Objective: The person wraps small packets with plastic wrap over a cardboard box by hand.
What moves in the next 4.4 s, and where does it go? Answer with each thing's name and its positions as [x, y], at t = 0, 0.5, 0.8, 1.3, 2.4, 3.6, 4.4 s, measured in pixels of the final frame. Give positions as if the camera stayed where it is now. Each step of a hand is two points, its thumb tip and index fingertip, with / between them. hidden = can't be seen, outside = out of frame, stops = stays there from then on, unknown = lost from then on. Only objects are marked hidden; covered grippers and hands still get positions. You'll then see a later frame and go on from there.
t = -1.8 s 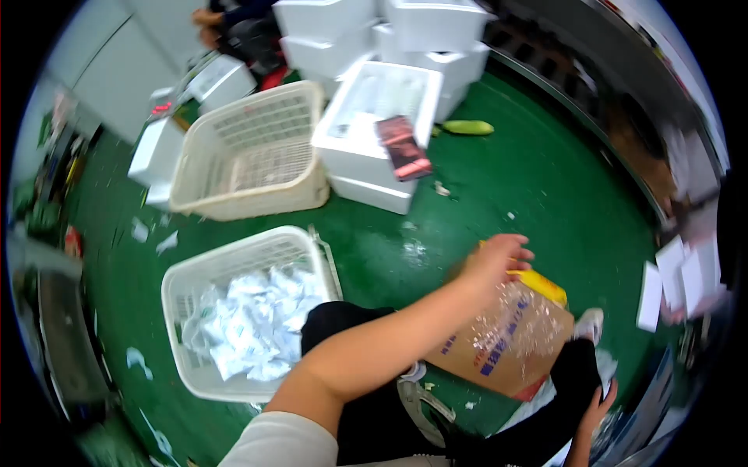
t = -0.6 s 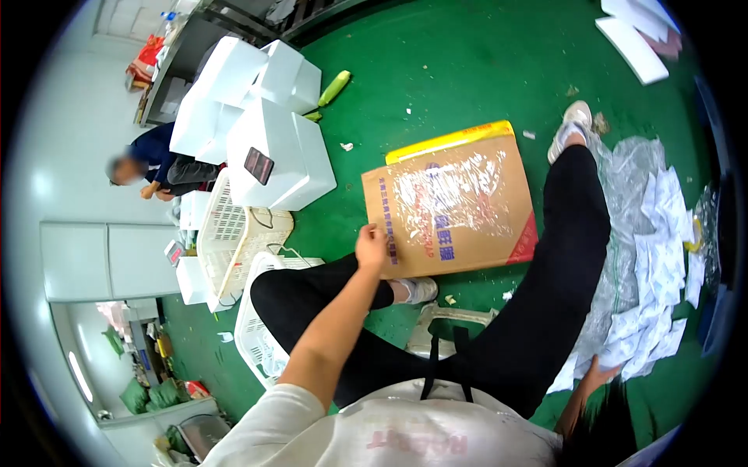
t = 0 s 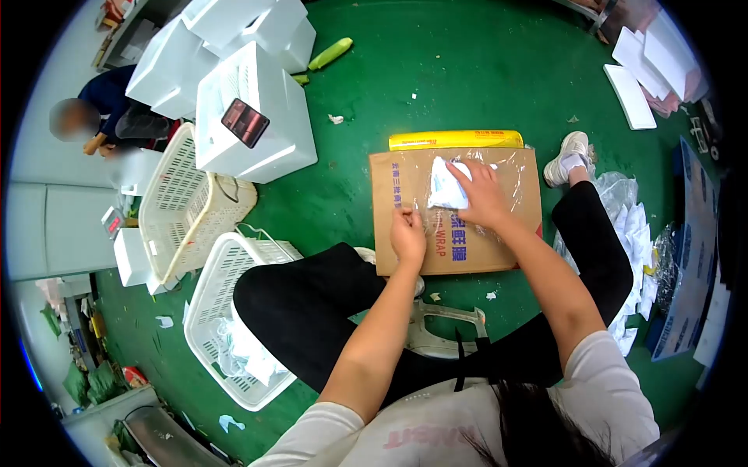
small white packet: [452, 184] [463, 185] [471, 221] [457, 202] [440, 220] [482, 312] [320, 378]
left hand: [417, 211]/[411, 213] [428, 230]/[422, 236] [405, 269]/[398, 270] [460, 238]/[462, 205] [466, 192]/[471, 179] [439, 221]/[439, 211] [342, 352]/[353, 361]
right hand: [463, 207]/[451, 164] [494, 236]/[507, 235] [555, 245]/[551, 241] [478, 232]/[458, 199] [456, 233]/[435, 201] [484, 297]/[471, 305] [523, 382]/[553, 363]

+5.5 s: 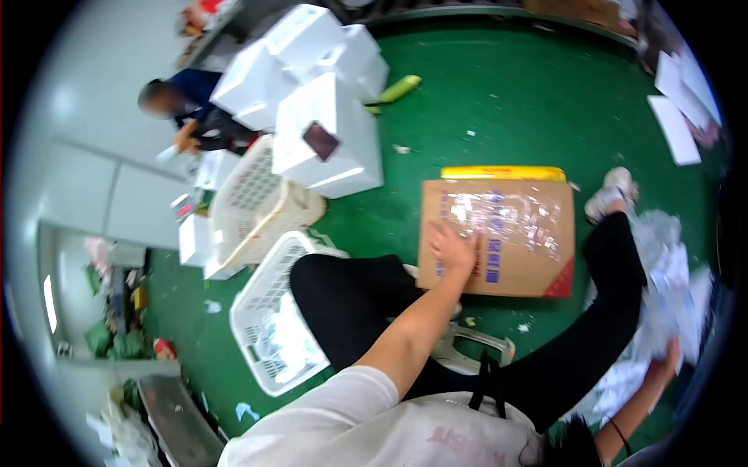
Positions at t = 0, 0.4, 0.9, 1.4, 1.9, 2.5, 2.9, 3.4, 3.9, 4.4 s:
small white packet: [667, 321] [494, 202] [500, 204] [500, 204] [505, 247] [497, 242] [500, 241] [483, 221] [475, 327] [501, 309]
left hand: [474, 234]/[440, 221] [459, 234]/[455, 236] [459, 226]/[454, 227] [464, 226]/[453, 224] [442, 278]/[439, 283] [498, 216]/[493, 215] [493, 214]/[493, 215] [512, 203]/[522, 191] [512, 218]/[523, 203] [491, 273]/[484, 268]
right hand: [673, 325]/[682, 306] [481, 224]/[475, 179] [538, 240]/[549, 250] [552, 237]/[551, 240] [581, 272]/[580, 276] [501, 260]/[497, 237] [501, 242]/[496, 210] [493, 237]/[487, 210] [462, 330]/[471, 339] [488, 291]/[486, 284]

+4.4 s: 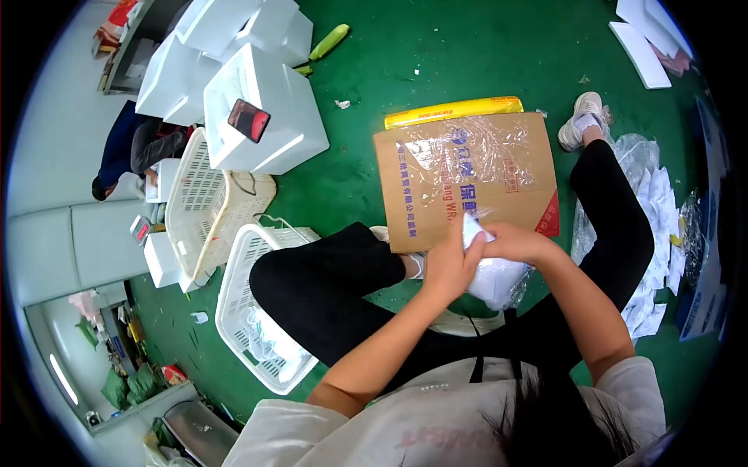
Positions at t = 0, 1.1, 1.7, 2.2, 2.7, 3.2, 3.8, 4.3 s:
small white packet: hidden hidden hidden [508, 121] [465, 151] [467, 168] [463, 175] [465, 197]
left hand: [475, 233]/[465, 226] [225, 298]/[202, 295] [391, 197]/[383, 186] [423, 181]/[418, 183] [425, 179]/[427, 183] [414, 204]/[415, 211] [473, 216]/[472, 176] [465, 193]/[453, 173]
right hand: [474, 252]/[469, 242] [642, 265]/[646, 257] [644, 235]/[658, 259] [537, 161]/[521, 99] [522, 170]/[542, 159] [546, 189]/[547, 195] [477, 207]/[470, 180] [483, 200]/[465, 178]

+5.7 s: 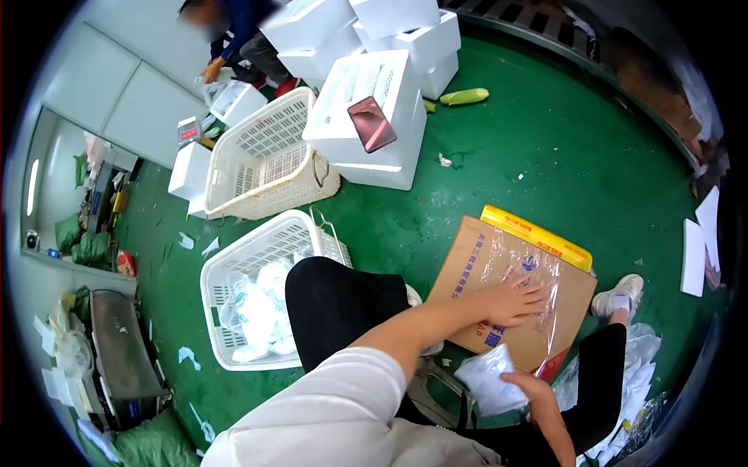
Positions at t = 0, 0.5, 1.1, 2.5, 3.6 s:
small white packet: [493, 381] [452, 430] [341, 400] hidden hidden
left hand: [526, 322]/[540, 310] [460, 406]/[450, 388] [335, 391]/[373, 381] unknown
right hand: [502, 375]/[492, 374] [470, 415]/[477, 402] [365, 427]/[378, 399] [532, 299]/[532, 286] [467, 317]/[468, 307]

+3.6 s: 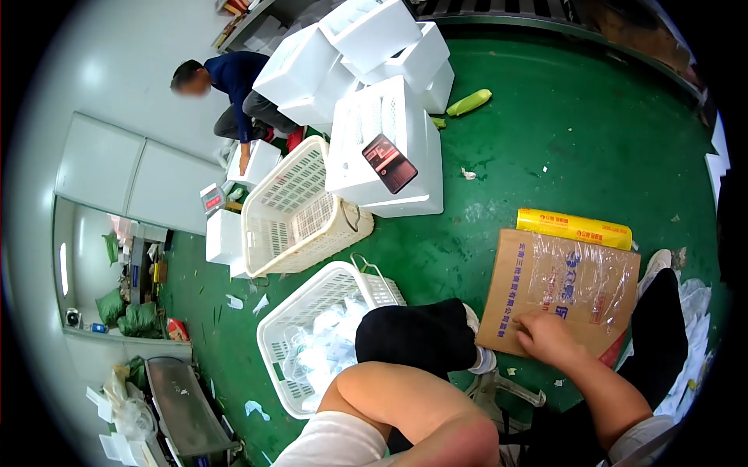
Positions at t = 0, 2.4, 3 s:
left hand: outside outside [325, 412]/[322, 428]

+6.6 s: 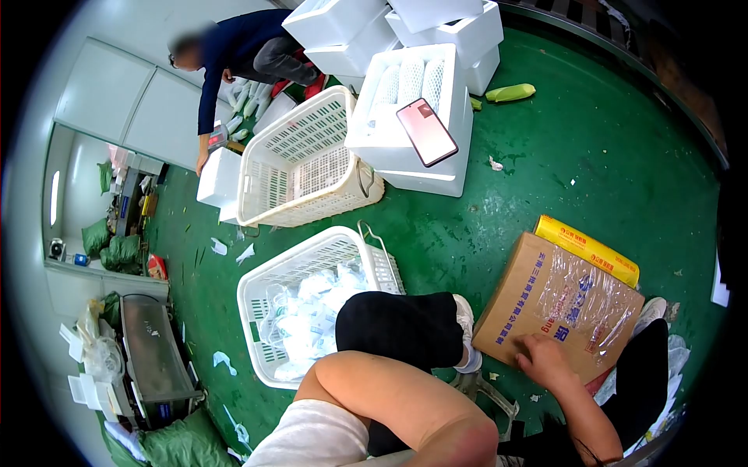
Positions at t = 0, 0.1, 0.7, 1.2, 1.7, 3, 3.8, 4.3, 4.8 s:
left hand: outside outside outside [397, 461]/outside [392, 458]/outside [383, 440]/outside [366, 417]/[340, 462] [363, 407]/[336, 456] [380, 400]/[348, 455]

